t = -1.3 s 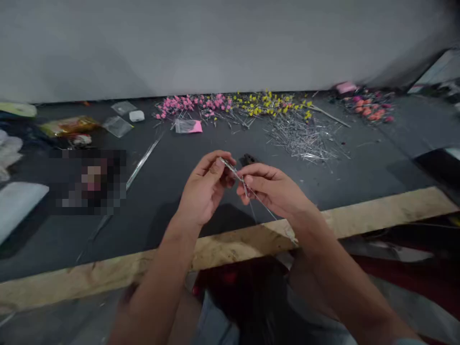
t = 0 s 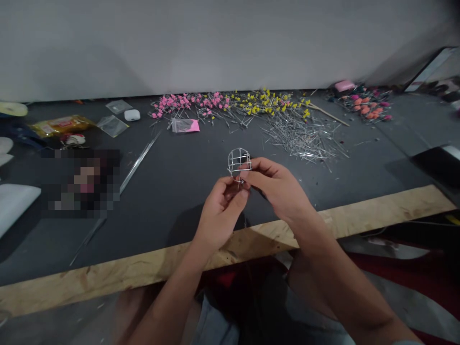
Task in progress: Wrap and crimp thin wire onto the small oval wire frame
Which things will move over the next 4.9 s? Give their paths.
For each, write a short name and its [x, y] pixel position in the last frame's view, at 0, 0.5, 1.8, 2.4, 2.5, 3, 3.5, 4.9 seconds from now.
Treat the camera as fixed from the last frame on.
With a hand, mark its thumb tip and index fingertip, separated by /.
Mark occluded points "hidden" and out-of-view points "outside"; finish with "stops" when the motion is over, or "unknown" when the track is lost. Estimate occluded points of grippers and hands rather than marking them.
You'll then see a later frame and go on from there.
small oval wire frame with long wire tails: [239, 165] [244, 168] [248, 171] [235, 188] [230, 185] [224, 196] [216, 223] [223, 192]
left hand: [245, 190]/[243, 182] [247, 189]/[246, 192] [248, 194]/[251, 203] [242, 192]/[238, 187] [234, 187]/[229, 184] [225, 196]/[209, 193] [212, 227]/[215, 224] [229, 187]/[228, 192]
right hand: [242, 174]/[241, 172] [246, 168]/[243, 172] [247, 179]/[249, 177] [236, 202]/[240, 204] [234, 197]/[239, 201] [240, 209]/[228, 204] [230, 235]/[221, 231] [232, 184]/[231, 187]

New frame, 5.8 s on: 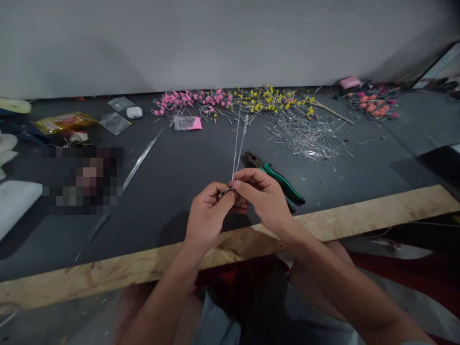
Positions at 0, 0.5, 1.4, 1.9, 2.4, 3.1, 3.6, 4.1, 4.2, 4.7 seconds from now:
small oval wire frame with long wire tails: [229, 192] [229, 190] [228, 193] [232, 202] [231, 211] [228, 205] [229, 212] [227, 199] [227, 199] [223, 191]
left hand: [237, 191]/[234, 196] [236, 190]/[238, 191] [231, 190]/[235, 200] [236, 196]/[237, 204] [241, 201]/[238, 208] [232, 217]/[239, 211] [229, 201]/[236, 207] [222, 193]/[222, 192] stops
right hand: [233, 183]/[235, 179] [235, 184]/[236, 180] [240, 181]/[240, 177] [241, 191]/[236, 179] [232, 201]/[240, 194] [229, 200]/[242, 193] [230, 198]/[242, 192] [226, 193]/[227, 188] [226, 193]/[227, 187] [228, 188]/[229, 185]

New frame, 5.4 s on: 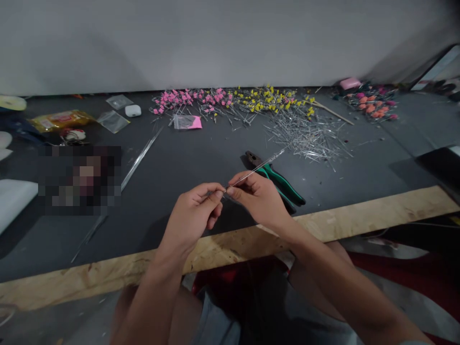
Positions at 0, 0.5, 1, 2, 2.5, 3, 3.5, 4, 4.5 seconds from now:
left hand: [223, 192]/[225, 192] [203, 184]/[204, 179] [223, 189]/[227, 188] [224, 191]/[223, 188] [223, 191]/[222, 190] [222, 192]/[223, 191] [225, 192]/[222, 189] [227, 193]/[226, 187] [225, 190]/[226, 185]

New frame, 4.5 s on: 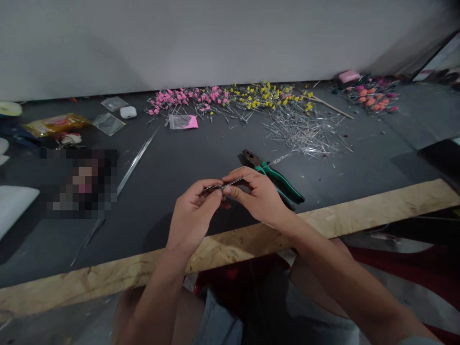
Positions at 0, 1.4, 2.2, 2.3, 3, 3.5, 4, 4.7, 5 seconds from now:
left hand: [221, 190]/[222, 185] [226, 195]/[220, 187] [229, 196]/[223, 185] [229, 195]/[224, 183] [227, 192]/[225, 187] [229, 195]/[226, 188] [230, 195]/[228, 190] [223, 196]/[225, 187] [226, 193]/[226, 184]
right hand: [224, 190]/[222, 185] [225, 198]/[225, 196] [225, 188]/[227, 193] [226, 186]/[229, 192] [231, 193]/[225, 192] [231, 198]/[229, 194] [229, 198]/[231, 195] [222, 191]/[226, 193] [224, 190]/[225, 189]

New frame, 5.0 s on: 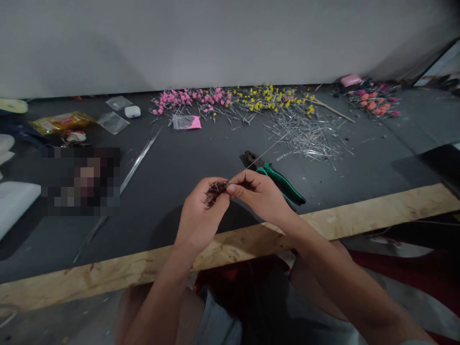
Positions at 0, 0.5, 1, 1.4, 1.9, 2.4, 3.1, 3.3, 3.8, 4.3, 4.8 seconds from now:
small oval wire frame with long wire tails: [218, 190] [217, 183] [221, 187] [217, 183] [209, 181] [224, 206] [217, 190] [210, 182] [225, 209] [214, 188] [216, 197]
left hand: [229, 193]/[229, 184] [227, 182]/[224, 181] [231, 190]/[228, 184] [223, 184]/[221, 181] [216, 177]/[215, 180] [237, 211]/[234, 212] [224, 191]/[224, 193] [217, 180]/[216, 184] [235, 214]/[233, 217] [224, 190]/[222, 193] [224, 194]/[220, 199]
right hand: [227, 189]/[228, 189] [257, 167]/[253, 159] [269, 156]/[263, 160] [263, 167]/[258, 171] [245, 189]/[247, 184] [234, 193]/[239, 196] [238, 189]/[236, 194] [235, 192]/[233, 194] [237, 192]/[240, 196] [236, 192]/[231, 194] [244, 176]/[244, 182]

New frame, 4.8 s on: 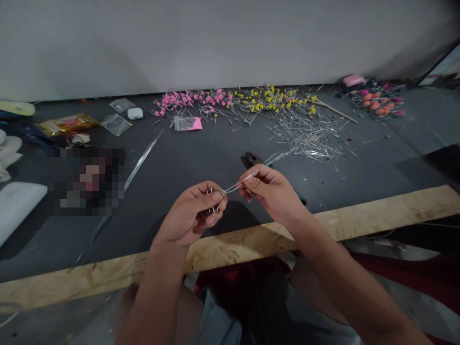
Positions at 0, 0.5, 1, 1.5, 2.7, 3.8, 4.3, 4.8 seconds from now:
small oval wire frame with long wire tails: [216, 198] [223, 190] [220, 187] [219, 194] [222, 194] [219, 205] [233, 226] [213, 189]
left hand: [223, 196]/[219, 201] [232, 190]/[228, 195] [231, 185]/[230, 187] [229, 194]/[231, 192] [225, 193]/[230, 192] [234, 206]/[225, 209] [240, 233]/[239, 242] [223, 188]/[221, 196]
right hand: [243, 178]/[243, 183] [235, 174]/[235, 180] [231, 184]/[229, 178] [229, 189]/[230, 187] [231, 188]/[232, 185] [235, 206]/[237, 206] [244, 219]/[243, 222] [241, 192]/[235, 198]

